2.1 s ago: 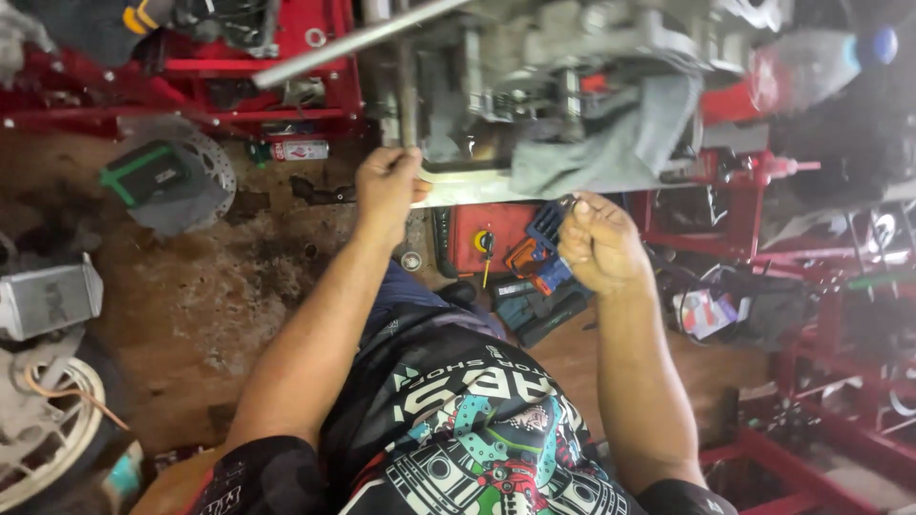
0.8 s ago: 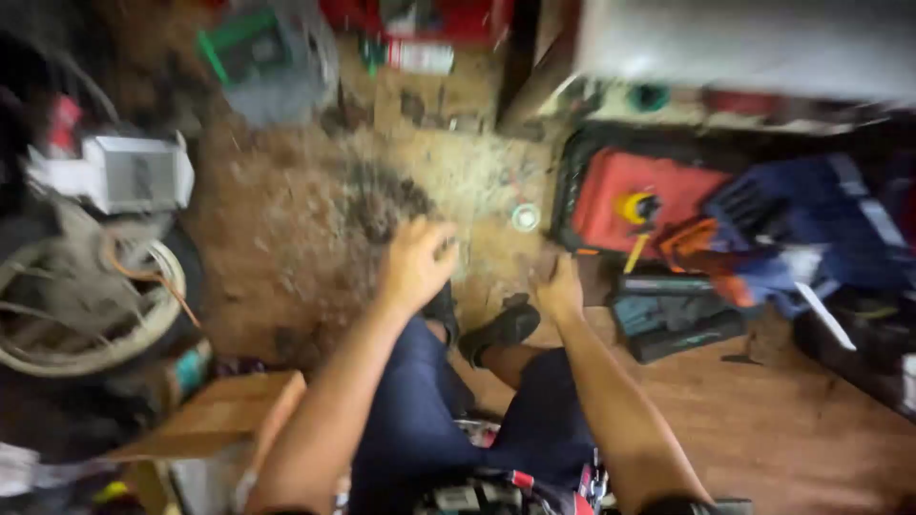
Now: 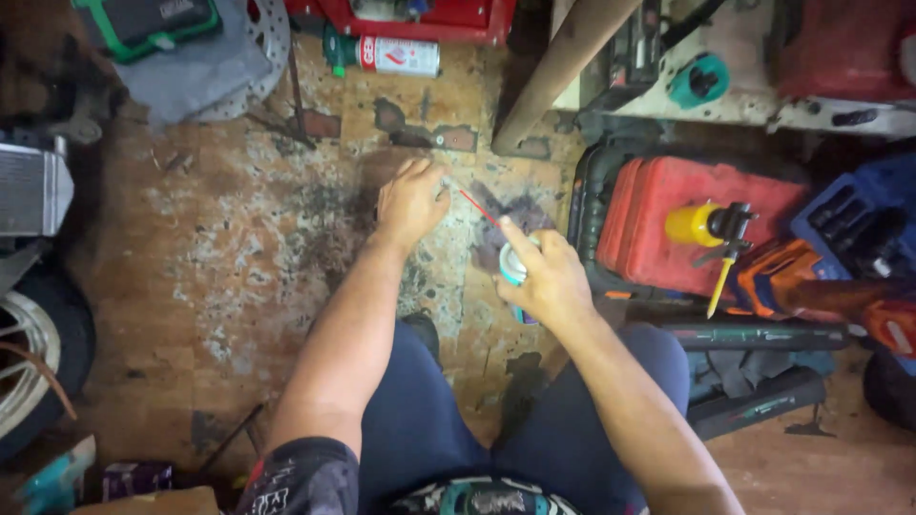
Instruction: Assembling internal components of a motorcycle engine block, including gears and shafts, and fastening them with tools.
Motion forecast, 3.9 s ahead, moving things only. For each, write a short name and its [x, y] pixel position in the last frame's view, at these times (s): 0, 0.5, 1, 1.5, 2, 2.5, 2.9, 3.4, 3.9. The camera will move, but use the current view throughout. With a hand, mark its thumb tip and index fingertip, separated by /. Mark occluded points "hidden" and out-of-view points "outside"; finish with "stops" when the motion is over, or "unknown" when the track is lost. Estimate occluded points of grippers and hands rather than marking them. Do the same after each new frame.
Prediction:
aerosol spray can with red straw: [517, 275] [513, 277] [511, 277] [508, 279] [511, 278] [511, 277] [510, 272] [506, 245] [541, 236]
left hand: [444, 191]/[447, 174] [447, 196]/[452, 177] [446, 204]/[447, 190] [449, 202]/[455, 189] [455, 207]/[461, 192] [445, 206]/[451, 191] [446, 204]/[451, 187] [446, 191]/[440, 172] [423, 227]/[415, 212]
right hand: [502, 275]/[508, 223] [497, 281]/[502, 231] [496, 285]/[500, 232] [495, 285]/[500, 231] [497, 285]/[504, 230] [499, 283]/[501, 233] [501, 283]/[504, 232] [502, 263]/[517, 205] [559, 307]/[578, 262]

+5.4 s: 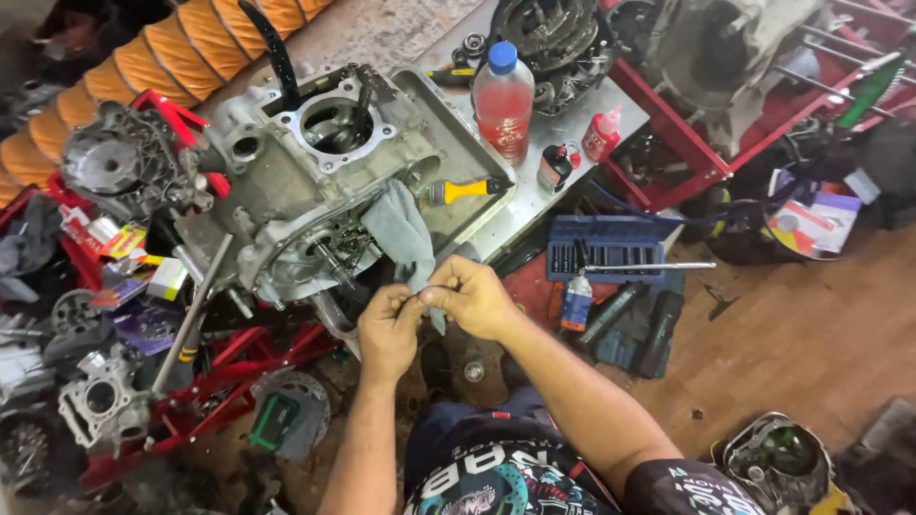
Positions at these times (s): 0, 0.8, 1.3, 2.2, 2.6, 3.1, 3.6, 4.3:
small metal nut: hidden hidden hidden hidden [409, 275] [426, 270] [403, 256] [392, 240]
grey cloth rag: [404, 236] [430, 218] [414, 217] [407, 218] [398, 226] [395, 236] [385, 231] [396, 225]
left hand: [422, 296]/[417, 296] [398, 257]/[413, 271] [408, 254]/[421, 264] [399, 260]/[409, 269] [389, 264]/[392, 272] [377, 277]/[371, 260] [408, 262]/[391, 228] [397, 253]/[392, 226]
right hand: [422, 297]/[430, 291] [405, 272]/[431, 279] [423, 273]/[435, 278] [412, 286]/[403, 261] [410, 285]/[413, 264] [419, 283]/[426, 271] [397, 264]/[406, 262] [401, 252]/[412, 248]

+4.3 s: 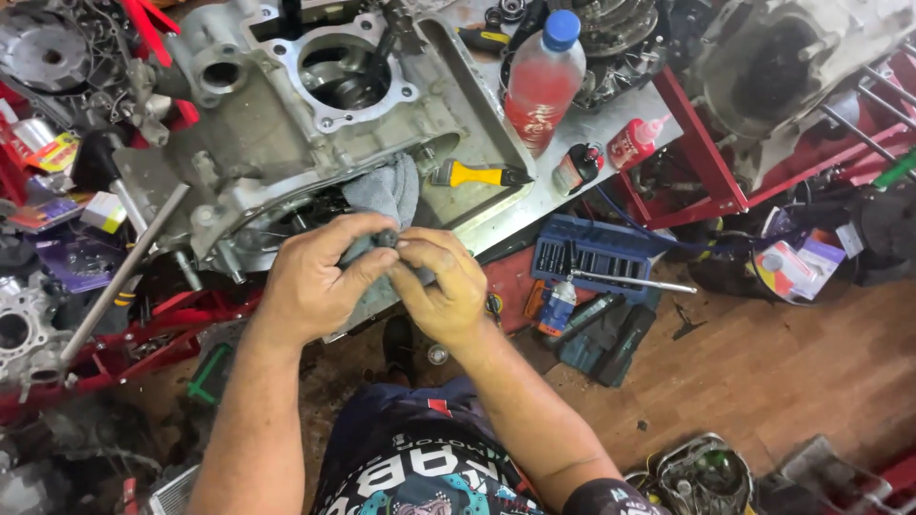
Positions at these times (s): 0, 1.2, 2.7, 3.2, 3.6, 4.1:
grey cloth rag: [384, 197] [372, 209] stops
red threadlocker bottle: [633, 143] [510, 153] [466, 141] [465, 145] stops
left hand: [390, 257]/[389, 221] [393, 269]/[378, 240] stops
right hand: [395, 256]/[409, 253] [548, 160]/[550, 135] [538, 136]/[512, 124] [526, 137]/[516, 126] [533, 137]/[519, 124] [535, 141]/[517, 127]

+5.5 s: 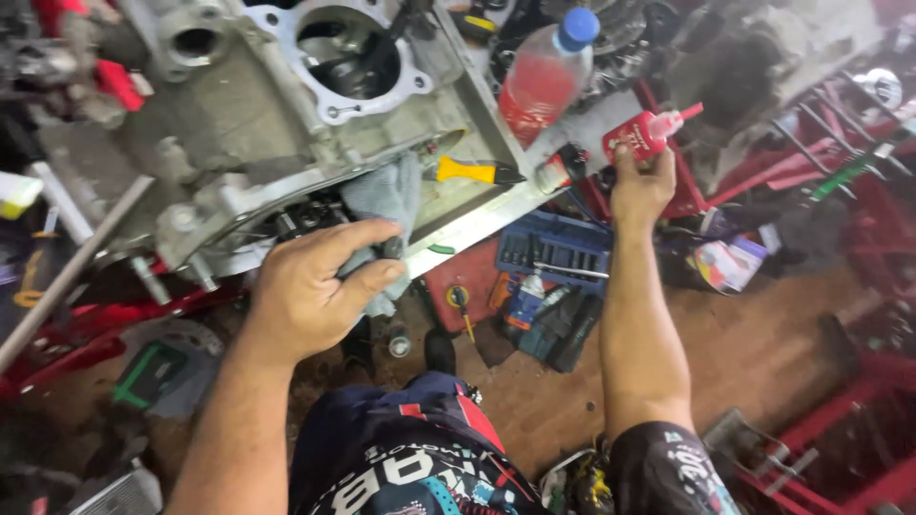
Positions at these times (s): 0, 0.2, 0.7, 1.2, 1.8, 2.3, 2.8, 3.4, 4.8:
small metal nut: [392, 249] [396, 254] [403, 255] [425, 254] [444, 174] [447, 158] [445, 153] [441, 171] [442, 157]
grey cloth rag: [384, 200] [384, 205] [383, 202] [386, 204] [396, 180] [404, 176] [405, 173] [413, 176] [417, 178]
red threadlocker bottle: [638, 137] [619, 127] [613, 135] stops
left hand: [399, 265]/[397, 228] [400, 267]/[394, 231] [407, 268]/[402, 233] [403, 268]/[404, 240] [383, 222]/[402, 210] [390, 223]/[406, 202] [390, 218]/[409, 199] [390, 212]/[412, 202] [390, 212]/[418, 208]
right hand: [628, 147]/[637, 145] [602, 139]/[626, 131] [568, 186]/[588, 171] [415, 269]/[421, 235] [432, 193]/[452, 169] [425, 161]/[454, 167] [429, 158]/[450, 170] [458, 179]/[453, 165] [440, 168]/[452, 177]

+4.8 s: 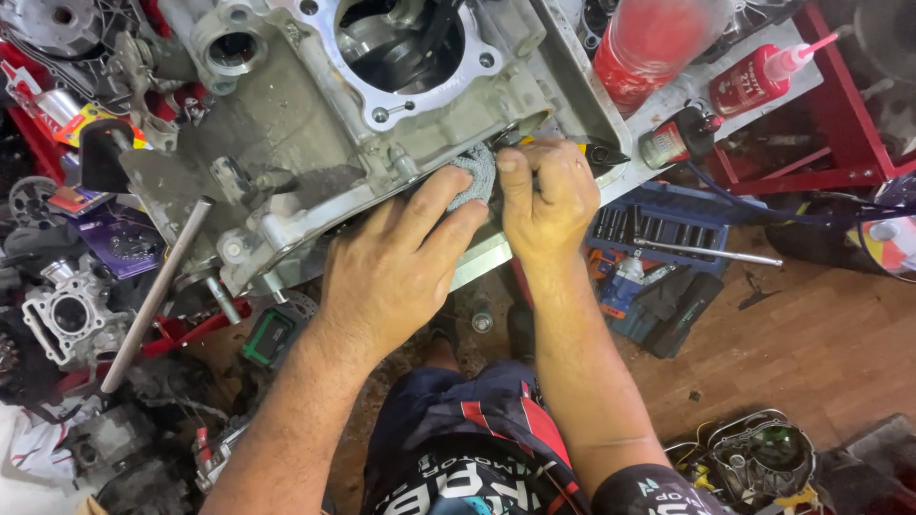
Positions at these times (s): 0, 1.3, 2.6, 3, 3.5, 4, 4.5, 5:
grey cloth rag: [475, 173] [454, 186] stops
left hand: [443, 215]/[476, 210] [468, 197]/[491, 157] [484, 200]/[480, 171] [483, 201]/[480, 178] [480, 203]/[477, 175] [481, 202]/[478, 171] [484, 203]/[482, 171] [486, 199]/[488, 160]
right hand: [506, 155]/[522, 162] [522, 155]/[537, 145] [530, 138]/[542, 135] [535, 135]/[541, 132] [537, 138]/[545, 130] [517, 150]/[533, 150] [520, 156]/[527, 152] [519, 157]/[534, 139]

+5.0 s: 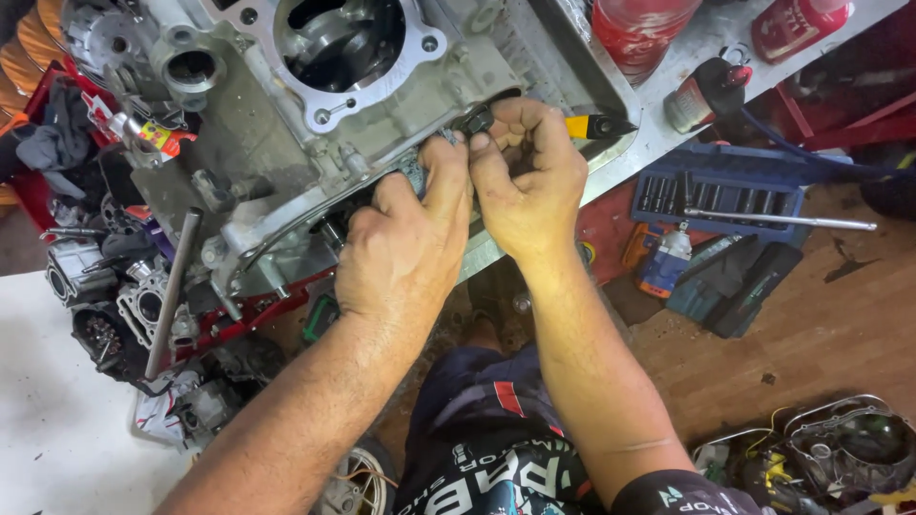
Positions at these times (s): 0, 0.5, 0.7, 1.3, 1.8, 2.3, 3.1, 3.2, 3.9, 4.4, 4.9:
left hand: [443, 183]/[438, 142] [441, 179]/[456, 122] [439, 181]/[458, 123] [432, 183]/[446, 125] [440, 184]/[429, 162] [441, 181]/[426, 169] [435, 193]/[436, 151] [435, 191]/[440, 140] [438, 188]/[449, 126] [441, 186]/[452, 125] [452, 166]/[456, 129]
right hand: [485, 134]/[499, 114] [486, 136]/[495, 115] [486, 136]/[497, 114] [485, 118]/[495, 153] [480, 120]/[482, 147] [486, 115]/[472, 150] [472, 136]/[483, 127] [473, 137]/[488, 120] [461, 126]/[492, 116] [465, 126]/[491, 112] [564, 179]/[589, 161]

